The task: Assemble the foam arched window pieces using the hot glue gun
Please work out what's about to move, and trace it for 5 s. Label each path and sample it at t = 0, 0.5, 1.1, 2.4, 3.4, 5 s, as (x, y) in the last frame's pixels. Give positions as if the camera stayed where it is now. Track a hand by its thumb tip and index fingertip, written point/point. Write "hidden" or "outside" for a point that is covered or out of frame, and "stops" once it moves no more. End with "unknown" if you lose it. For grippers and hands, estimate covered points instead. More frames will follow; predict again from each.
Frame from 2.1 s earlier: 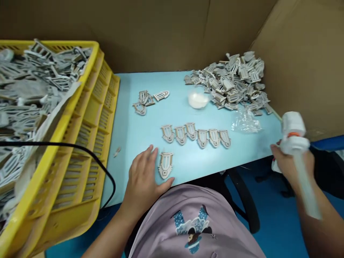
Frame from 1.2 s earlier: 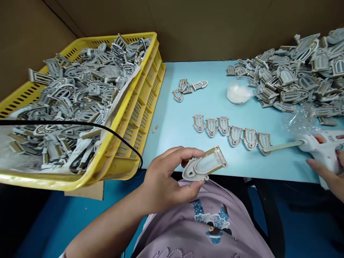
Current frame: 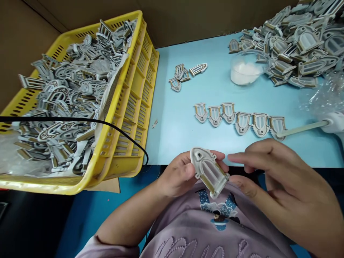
foam arched window piece: (210, 171) (214, 178) (211, 172) (205, 160) (198, 148) (204, 151)
left hand: (196, 168)/(223, 158) (202, 174)/(217, 180) (199, 166)/(226, 161) (191, 151)/(217, 149) (181, 144)/(211, 132) (189, 139)/(218, 142)
right hand: (232, 173)/(226, 157) (226, 166)/(220, 176) (229, 172)/(225, 175) (232, 170)/(222, 170) (229, 173)/(226, 182) (233, 189)/(236, 192)

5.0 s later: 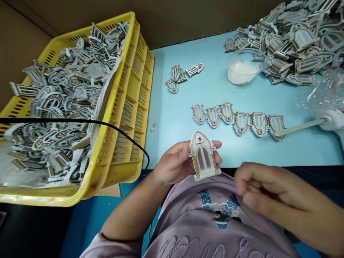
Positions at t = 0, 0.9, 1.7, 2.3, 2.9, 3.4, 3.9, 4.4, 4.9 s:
foam arched window piece: (204, 156) (204, 149) (209, 151) (192, 151) (208, 156) (211, 158) (212, 156) (223, 159) (222, 159)
left hand: (188, 145)/(218, 145) (190, 147)/(209, 135) (198, 158)/(212, 137) (173, 144)/(201, 134) (192, 158)/(214, 139) (197, 162)/(219, 143) (195, 153)/(219, 141) (210, 161)/(228, 147) (210, 161)/(227, 145)
right hand: (234, 194)/(237, 196) (241, 181)/(240, 193) (229, 160)/(225, 162) (221, 191)/(221, 199) (247, 178)/(235, 168) (241, 177)/(227, 165) (243, 173)/(234, 164) (239, 181)/(229, 181) (238, 178)/(233, 176)

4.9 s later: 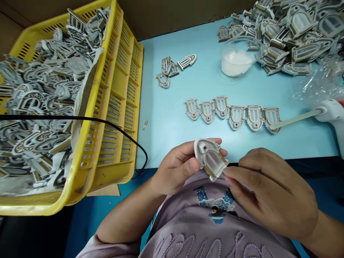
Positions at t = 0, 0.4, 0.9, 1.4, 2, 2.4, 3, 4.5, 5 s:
foam arched window piece: (211, 158) (212, 160) (211, 160) (204, 157) (172, 124) (170, 124) (167, 124) stops
foam arched window piece: (192, 109) (192, 109) (192, 109) (192, 109) (192, 109) (192, 114) (216, 148) (204, 150) (210, 155)
left hand: (199, 160)/(219, 142) (202, 162)/(223, 144) (197, 156)/(222, 145) (191, 145)/(215, 143) (169, 114)/(168, 121) (183, 110)/(194, 102) (220, 171)/(202, 152) (194, 149)/(217, 159) (207, 163)/(218, 155)
right hand: (231, 175)/(225, 173) (229, 175)/(222, 171) (241, 177)/(230, 171) (248, 173)/(242, 165) (246, 170)/(241, 162) (248, 170)/(241, 161) (230, 138)/(222, 150) (249, 158)/(246, 158) (221, 146)/(218, 153)

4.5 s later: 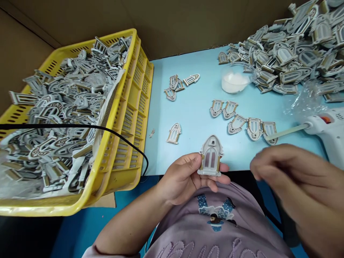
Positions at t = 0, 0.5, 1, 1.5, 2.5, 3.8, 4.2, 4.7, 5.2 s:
foam arched window piece: (211, 156) (218, 161) (215, 160) (223, 167) (223, 164) hidden hidden (191, 132) (191, 132)
foam arched window piece: (216, 108) (216, 108) (216, 108) (216, 108) (216, 108) (216, 108) (230, 132) (222, 176) (225, 178)
left hand: (203, 156)/(221, 165) (213, 168)/(222, 161) (206, 158)/(225, 169) (212, 161)/(228, 175) (213, 167)/(229, 176) (216, 116)/(202, 108) (222, 144)/(224, 124) (205, 173)/(230, 161) (217, 170)/(231, 165)
right hand: (249, 164)/(246, 164) (225, 154)/(222, 160) (256, 153)/(258, 156) (231, 163)/(224, 154) (248, 193)/(234, 191) (268, 176)/(260, 167) (268, 162)/(269, 138) (228, 197)/(236, 177) (231, 183)/(222, 175)

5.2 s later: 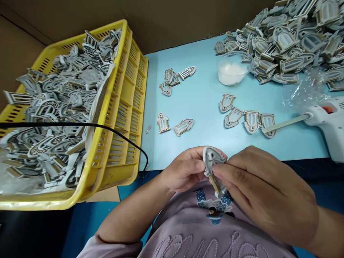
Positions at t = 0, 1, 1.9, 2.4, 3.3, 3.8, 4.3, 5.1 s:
foam arched window piece: (214, 171) (219, 164) (216, 162) (217, 161) (214, 156) (215, 154) (219, 159) (223, 163)
left hand: (206, 162)/(224, 158) (207, 155)/(224, 158) (205, 148)/(225, 157) (206, 146)/(226, 154) (206, 146)/(221, 150) (207, 145)/(221, 153) (210, 148)/(225, 153) (216, 155)/(225, 159)
right hand: (222, 176)/(212, 167) (232, 161)/(232, 158) (255, 146)/(253, 155) (241, 172)/(240, 142) (227, 171)/(217, 171) (237, 174)/(232, 185) (236, 159)/(233, 157) (231, 153)/(232, 162)

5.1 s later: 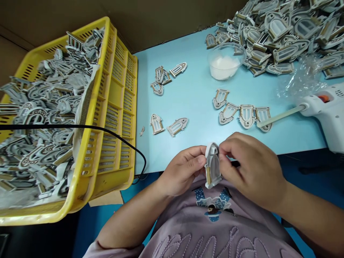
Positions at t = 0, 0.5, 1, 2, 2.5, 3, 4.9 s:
foam arched window piece: (213, 165) (198, 144) (194, 137) (186, 124) stops
foam arched window piece: (220, 99) (220, 99) (220, 99) (219, 158) (205, 158) (205, 158) (206, 161)
left hand: (207, 156)/(219, 159) (196, 136)/(202, 138) (206, 111)/(195, 103) (222, 180)/(230, 141) (218, 184)/(214, 144) (203, 174)/(212, 144) (207, 181)/(211, 147)

